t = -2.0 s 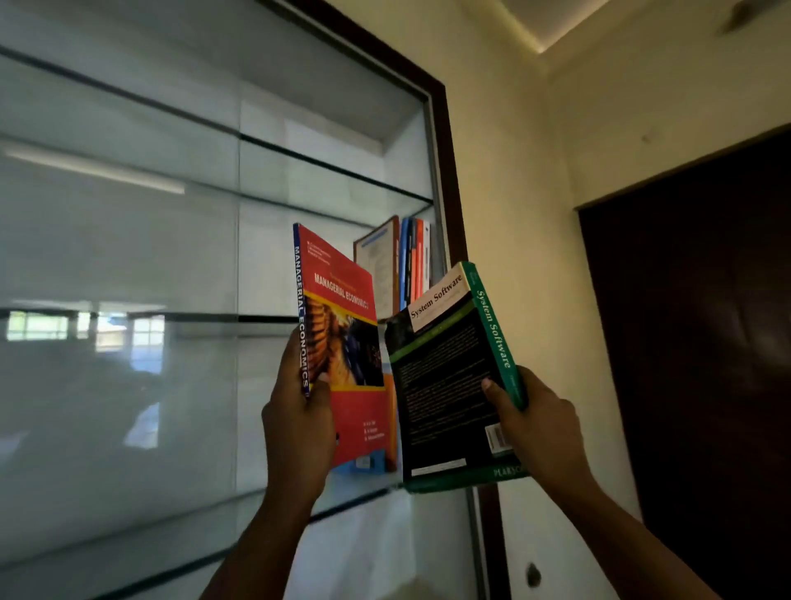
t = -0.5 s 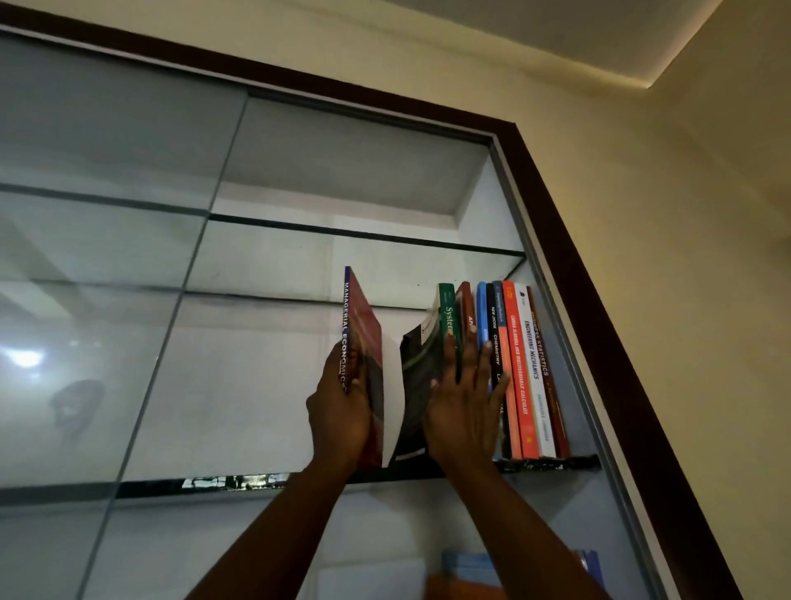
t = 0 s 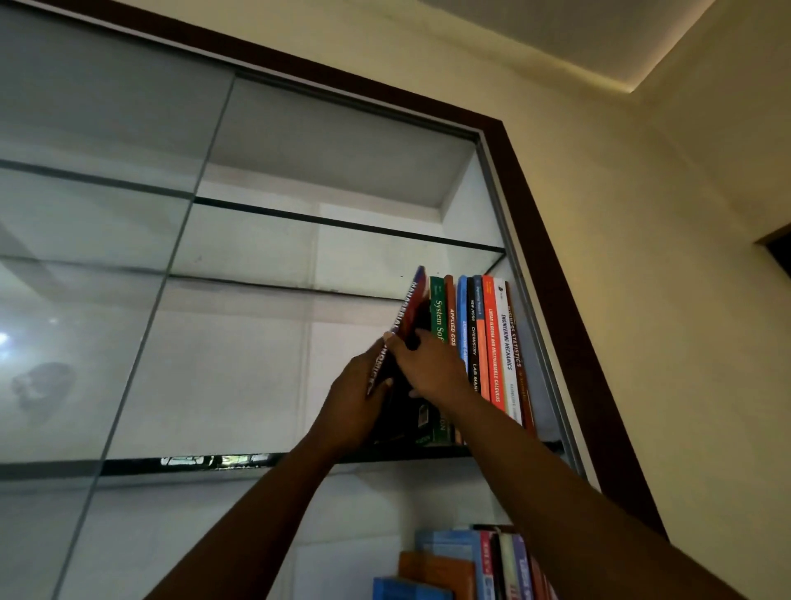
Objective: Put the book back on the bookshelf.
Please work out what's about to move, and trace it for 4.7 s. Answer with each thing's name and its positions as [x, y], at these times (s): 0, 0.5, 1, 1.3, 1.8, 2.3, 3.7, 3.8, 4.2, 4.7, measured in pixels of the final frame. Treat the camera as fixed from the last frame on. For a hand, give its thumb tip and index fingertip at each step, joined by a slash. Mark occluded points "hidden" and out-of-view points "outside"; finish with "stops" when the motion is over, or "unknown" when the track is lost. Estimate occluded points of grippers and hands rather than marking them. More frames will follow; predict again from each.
red Managerial Economics book: [398, 328] [391, 353] [403, 366] [412, 359] [420, 358] [407, 430] hidden hidden hidden hidden
left hand: [400, 366]/[397, 331] [353, 448]/[328, 457] [379, 362]/[368, 340] [411, 338]/[432, 368] [410, 348]/[403, 345] unknown
right hand: [383, 331]/[395, 330] [423, 310]/[424, 311] [412, 379]/[433, 327] [423, 393]/[450, 345] [424, 405]/[435, 361] outside unknown

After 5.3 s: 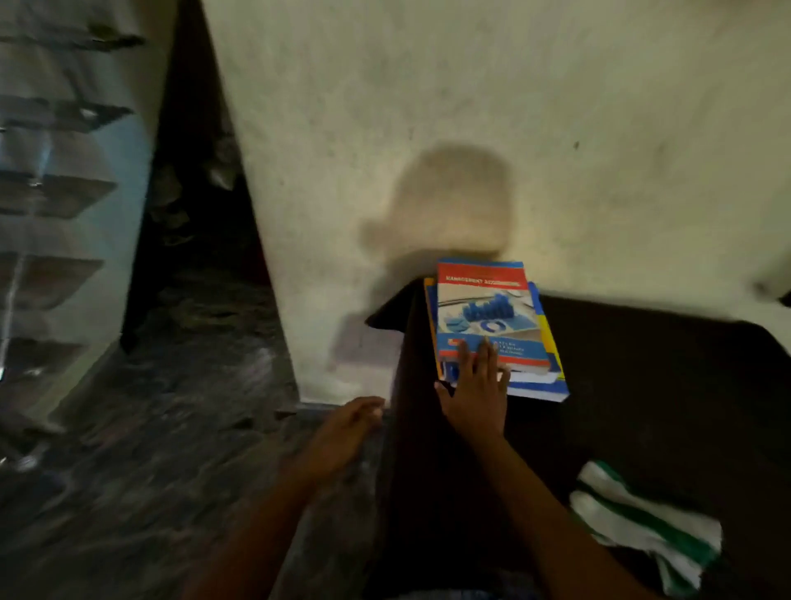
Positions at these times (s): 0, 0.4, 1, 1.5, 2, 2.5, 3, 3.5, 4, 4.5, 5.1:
blue-edged Management Accounting book: [487, 314] [478, 323] [530, 322] [534, 329] [545, 326] [555, 324] [664, 364] outside hidden hidden outside
yellow Bare Act book: [541, 336] [541, 336] [541, 336] [473, 319] [493, 305] [511, 302] [567, 338] outside outside outside outside
left hand: [375, 402]/[386, 394] [434, 333]/[439, 334] [468, 286]/[479, 291] [457, 299]/[468, 307] [458, 271]/[477, 290] [535, 296]/[519, 280] [578, 327]/[590, 309] outside unknown
right hand: [438, 373]/[469, 332] [450, 400]/[460, 349] [490, 330]/[509, 296] [518, 333]/[535, 304] [557, 328]/[561, 313] [567, 337]/[570, 318] [680, 372]/[716, 372] unknown

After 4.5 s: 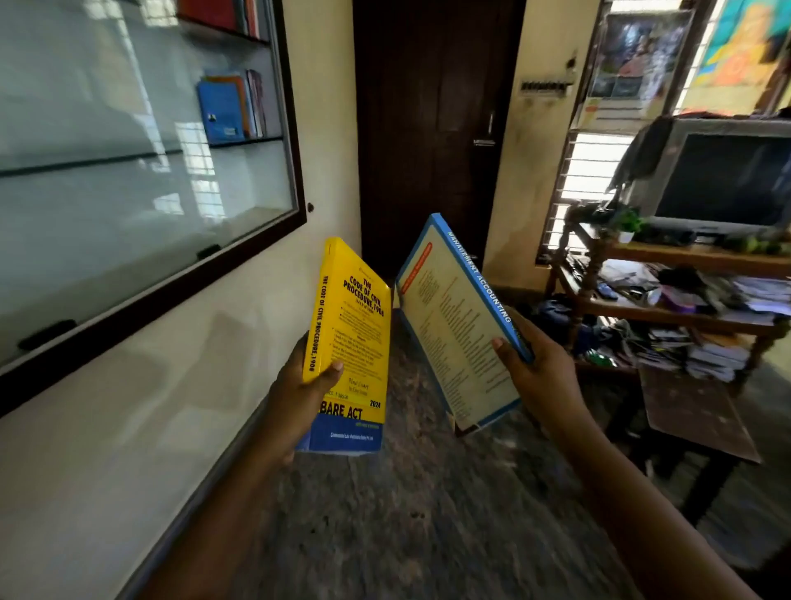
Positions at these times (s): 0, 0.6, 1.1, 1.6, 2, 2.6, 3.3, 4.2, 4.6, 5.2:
blue-edged Management Accounting book: [460, 328] [405, 187] [353, 152] [321, 77] [306, 34] [298, 29] [298, 62] [329, 166] [328, 159] [305, 137]
yellow Bare Act book: [349, 350] [332, 198] [298, 152] [263, 27] outside outside [232, 10] stops
left hand: [347, 357]/[335, 335] [331, 203]/[321, 191] [297, 151]/[287, 136] [265, 40]/[253, 19] outside outside [273, 72]/[268, 73] [308, 150]/[304, 145] [305, 147]/[302, 139] [276, 121]/[269, 117]
right hand: [498, 336]/[504, 299] [422, 191]/[421, 177] [364, 154]/[362, 148] [328, 79]/[328, 69] [313, 36]/[315, 23] [303, 34]/[308, 23] [310, 76]/[310, 65] [315, 139]/[310, 132] [308, 125]/[308, 130] [305, 128]/[303, 122]

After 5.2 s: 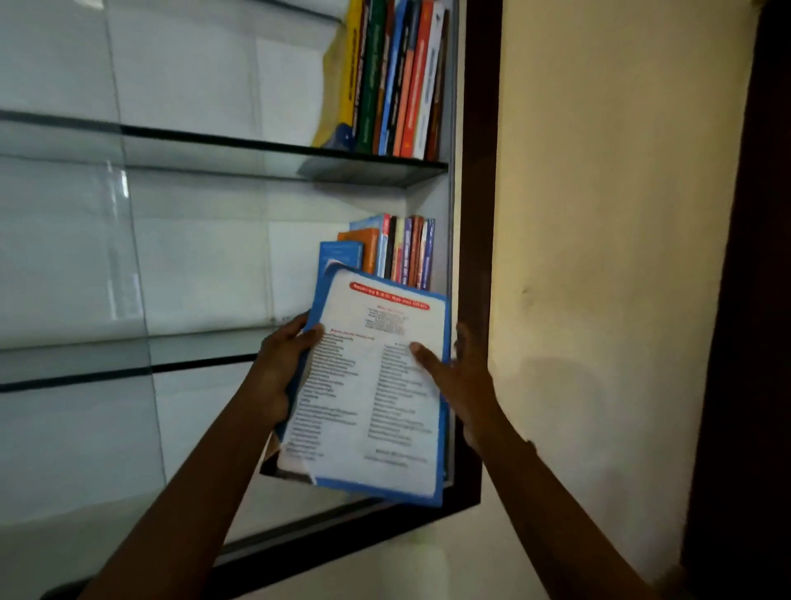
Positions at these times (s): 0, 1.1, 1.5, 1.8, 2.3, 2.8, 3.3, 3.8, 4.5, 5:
blue-edged Management Accounting book: [368, 384] [330, 59] [309, 65] [316, 74] [310, 70] hidden hidden hidden hidden hidden
left hand: [325, 325]/[329, 310] [293, 20]/[308, 29] [301, 35]/[329, 63] [309, 40]/[334, 63] [284, 127]/[287, 107] outside unknown
right hand: [407, 346]/[437, 321] [343, 48]/[374, 21] [302, 93]/[341, 55] [301, 106]/[338, 65] [301, 183]/[307, 154] outside unknown

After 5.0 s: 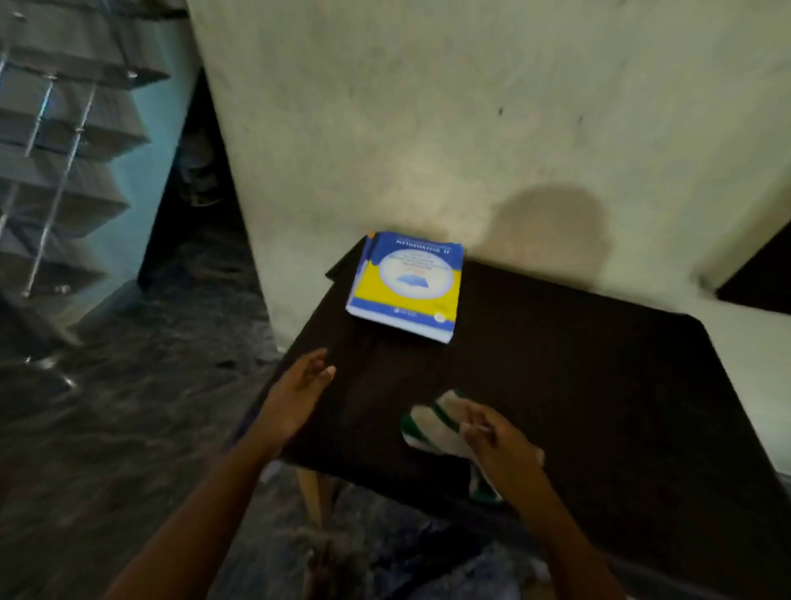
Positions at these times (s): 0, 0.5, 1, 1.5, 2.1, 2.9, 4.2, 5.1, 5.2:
blue and yellow Mathematics II book: [412, 282] [412, 282] [415, 278] [419, 281] [436, 271] outside hidden hidden hidden
navy and white Discrete Mathematical Structures book: hidden [349, 245] [349, 245] [356, 229] [382, 213] outside hidden hidden hidden
left hand: [331, 372]/[327, 355] [310, 280]/[317, 277] [353, 273]/[361, 271] [367, 260]/[370, 262] [387, 252]/[395, 236] outside outside unknown
right hand: [461, 423]/[455, 404] [325, 316]/[361, 290] [370, 299]/[392, 269] [371, 277]/[400, 275] [412, 277]/[432, 286] outside unknown

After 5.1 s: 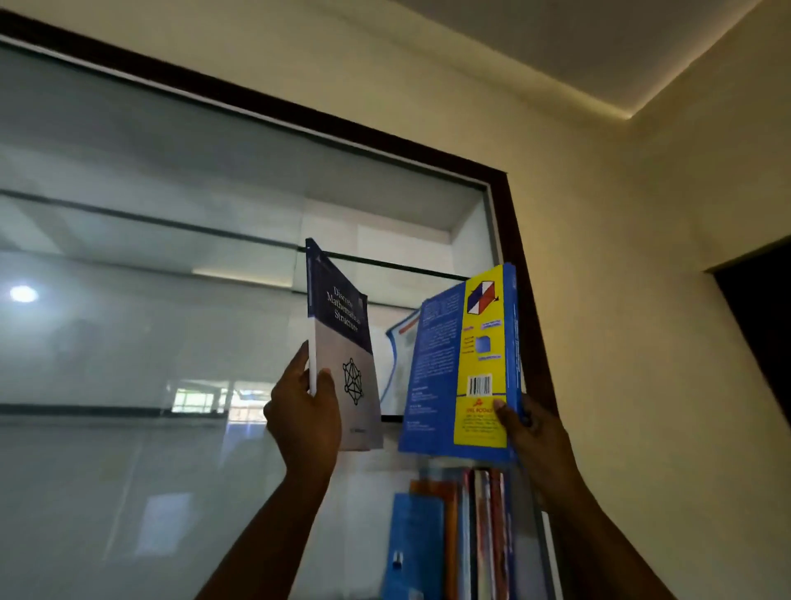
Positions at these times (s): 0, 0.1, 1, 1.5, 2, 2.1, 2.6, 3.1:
blue and yellow Mathematics II book: [462, 365] [447, 336] [397, 356] [398, 355] [416, 347] [409, 347] [416, 347] [418, 341]
navy and white Discrete Mathematical Structures book: [344, 350] [349, 329] [361, 337] [377, 340] [393, 354] [389, 352] [397, 355] [391, 363]
left hand: [323, 367]/[312, 337] [329, 346]/[320, 319] [353, 353]/[350, 334] [389, 357]/[378, 343] [381, 352]/[388, 363] [376, 349]/[386, 360] [386, 349]/[395, 355] [381, 402]/[364, 412]
right hand: [482, 386]/[482, 392] [467, 367]/[466, 366] [400, 372]/[420, 351] [411, 356]/[409, 351] [394, 357]/[415, 348] [390, 357]/[409, 352] [396, 360]/[417, 348] [398, 389]/[412, 350]

